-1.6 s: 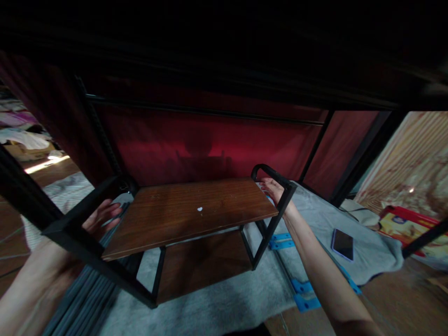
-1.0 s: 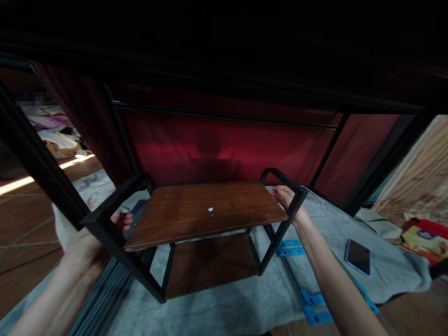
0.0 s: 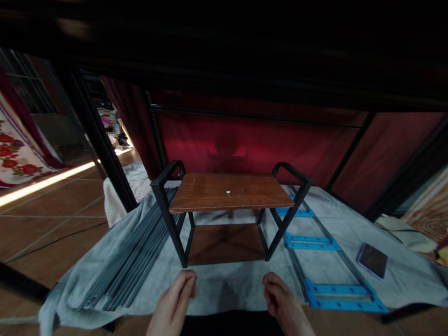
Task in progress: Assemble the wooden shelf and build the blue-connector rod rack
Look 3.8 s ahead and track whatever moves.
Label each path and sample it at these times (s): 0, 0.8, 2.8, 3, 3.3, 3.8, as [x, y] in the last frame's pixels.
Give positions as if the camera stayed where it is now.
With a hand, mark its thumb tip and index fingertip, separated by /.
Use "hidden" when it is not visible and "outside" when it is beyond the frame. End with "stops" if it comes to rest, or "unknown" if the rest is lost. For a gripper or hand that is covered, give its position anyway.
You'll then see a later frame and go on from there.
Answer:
left hand: [191, 282]/[195, 290] [167, 253]/[162, 254] unknown
right hand: [266, 285]/[265, 288] [272, 259]/[269, 272] [292, 266]/[289, 270] [323, 219]/[317, 224] [329, 190]/[322, 194] [315, 179]/[309, 179]

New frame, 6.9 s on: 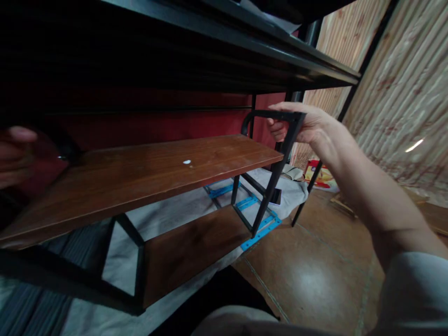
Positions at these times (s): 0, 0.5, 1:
two-tier wooden shelf with black frame: [175, 191] [327, 214] [313, 249]
right hand: [271, 110]/[270, 121] [394, 154]/[391, 165] unknown

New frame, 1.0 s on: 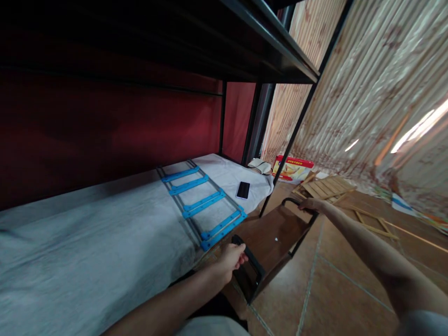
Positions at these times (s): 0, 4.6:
ladder frame with blue connectors: [196, 192] [74, 256]
left hand: [245, 244]/[246, 254] outside

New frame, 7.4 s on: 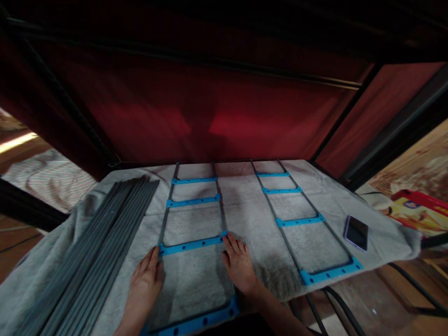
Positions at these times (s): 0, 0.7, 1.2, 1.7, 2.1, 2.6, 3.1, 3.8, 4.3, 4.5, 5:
gray metal rod: hidden hidden [122, 256] [219, 235] [259, 161] [252, 126] [243, 128] [237, 128] [223, 127] [231, 130] [229, 129]
left hand: [159, 264]/[158, 248] [121, 266]/[122, 264] [127, 261]/[124, 260] [201, 255]/[204, 252] [160, 230]/[158, 228] [164, 227]/[162, 225] stops
right hand: [227, 254]/[224, 238] [234, 259]/[231, 245] [234, 252]/[231, 241] [219, 225]/[219, 226] [246, 164]/[247, 172] [228, 150]/[232, 162] [219, 152]/[224, 164] [215, 152]/[222, 166] [204, 157]/[213, 166] stops

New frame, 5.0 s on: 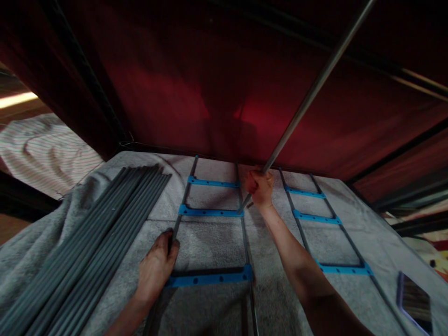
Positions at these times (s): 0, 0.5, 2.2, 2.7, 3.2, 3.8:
ladder frame with blue connectors: [211, 247] [208, 245] hidden [146, 207] stops
ladder frame with blue connectors: [332, 246] [332, 246] [332, 246] [319, 241] [323, 240] [370, 267]
gray metal rod: [289, 132] [291, 124] [233, 226] [233, 226] [229, 227] [227, 226]
right hand: [249, 169]/[257, 179] [258, 169]/[262, 180] [290, 250]/[286, 249] [363, 262]/[359, 254] [376, 258]/[369, 250] [430, 279]/[415, 255]

